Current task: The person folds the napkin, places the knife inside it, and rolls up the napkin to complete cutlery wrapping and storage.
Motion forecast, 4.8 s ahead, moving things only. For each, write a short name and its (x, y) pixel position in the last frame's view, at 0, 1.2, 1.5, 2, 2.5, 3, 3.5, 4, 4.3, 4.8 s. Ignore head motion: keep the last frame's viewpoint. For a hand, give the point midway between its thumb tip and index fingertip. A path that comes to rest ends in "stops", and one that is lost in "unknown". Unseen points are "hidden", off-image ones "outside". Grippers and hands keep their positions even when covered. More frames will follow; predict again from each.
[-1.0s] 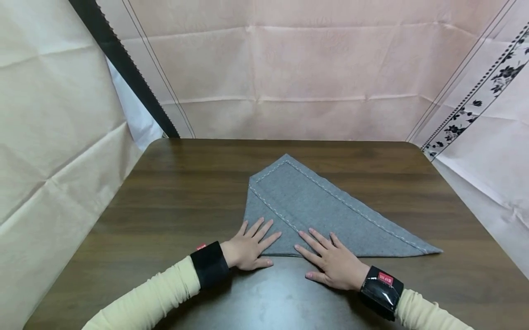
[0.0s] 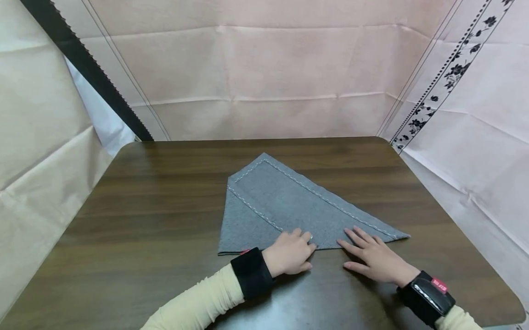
gray cloth napkin: (286, 209) (285, 209) (286, 210) (284, 209) (281, 207) (275, 204) (268, 205) stops
left hand: (310, 258) (310, 258) (310, 257) (314, 251) (335, 221) (295, 207) (251, 203) (221, 224) (212, 244) (236, 244)
right hand: (339, 252) (396, 236) (390, 227) (362, 221) (345, 228) (333, 224) (315, 227) (302, 241) (303, 243) (303, 246)

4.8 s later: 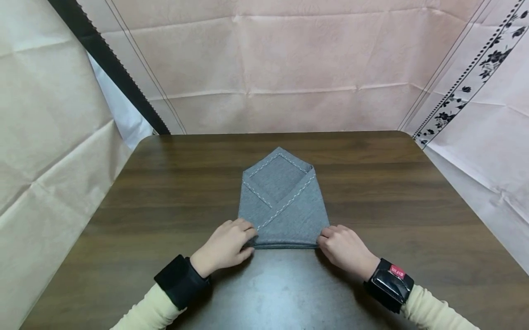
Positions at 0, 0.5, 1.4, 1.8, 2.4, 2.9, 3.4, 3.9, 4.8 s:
left hand: (251, 240) (251, 236) (252, 250) (256, 246) (254, 239) (252, 238) (251, 231) (253, 226) (261, 231)
right hand: (319, 244) (320, 244) (318, 244) (319, 243) (316, 235) (315, 236) (318, 229) (317, 222) (310, 220)

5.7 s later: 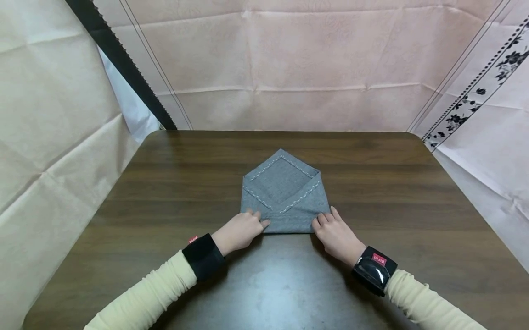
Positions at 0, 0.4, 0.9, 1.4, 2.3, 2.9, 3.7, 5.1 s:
gray cloth napkin: (283, 195) (284, 195) (283, 196) (284, 200) (284, 197) (284, 196) (284, 196) (285, 212)
left hand: (259, 226) (254, 226) (253, 227) (251, 223) (246, 211) (266, 222) (264, 220) (244, 231)
right hand: (319, 227) (320, 226) (320, 226) (324, 223) (328, 211) (317, 216) (315, 217) (325, 229)

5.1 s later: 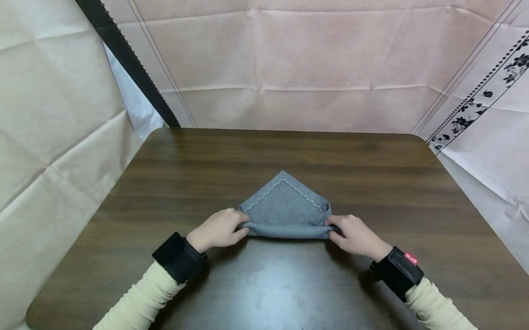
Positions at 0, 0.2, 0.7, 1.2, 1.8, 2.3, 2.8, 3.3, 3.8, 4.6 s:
left hand: (244, 231) (245, 221) (243, 210) (244, 208) (247, 216) (243, 217) (244, 220) (242, 213) (244, 202) (243, 201)
right hand: (325, 230) (324, 219) (323, 211) (323, 210) (321, 219) (326, 219) (331, 225) (332, 222) (329, 207) (327, 203)

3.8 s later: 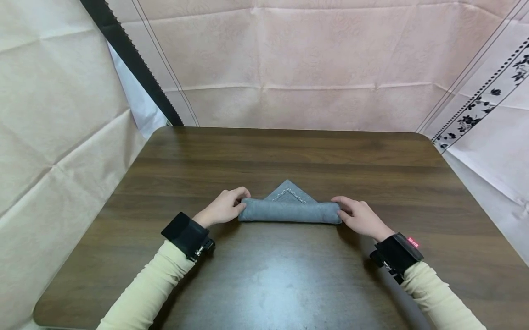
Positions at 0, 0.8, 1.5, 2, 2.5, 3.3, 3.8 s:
gray cloth napkin: (290, 207) (289, 205) (288, 204) (287, 224) (283, 226) (285, 215) (288, 190)
left hand: (247, 201) (247, 201) (268, 213) (262, 228) (263, 223) (275, 213) (277, 190)
right hand: (332, 207) (331, 203) (309, 213) (306, 231) (306, 223) (293, 217) (295, 192)

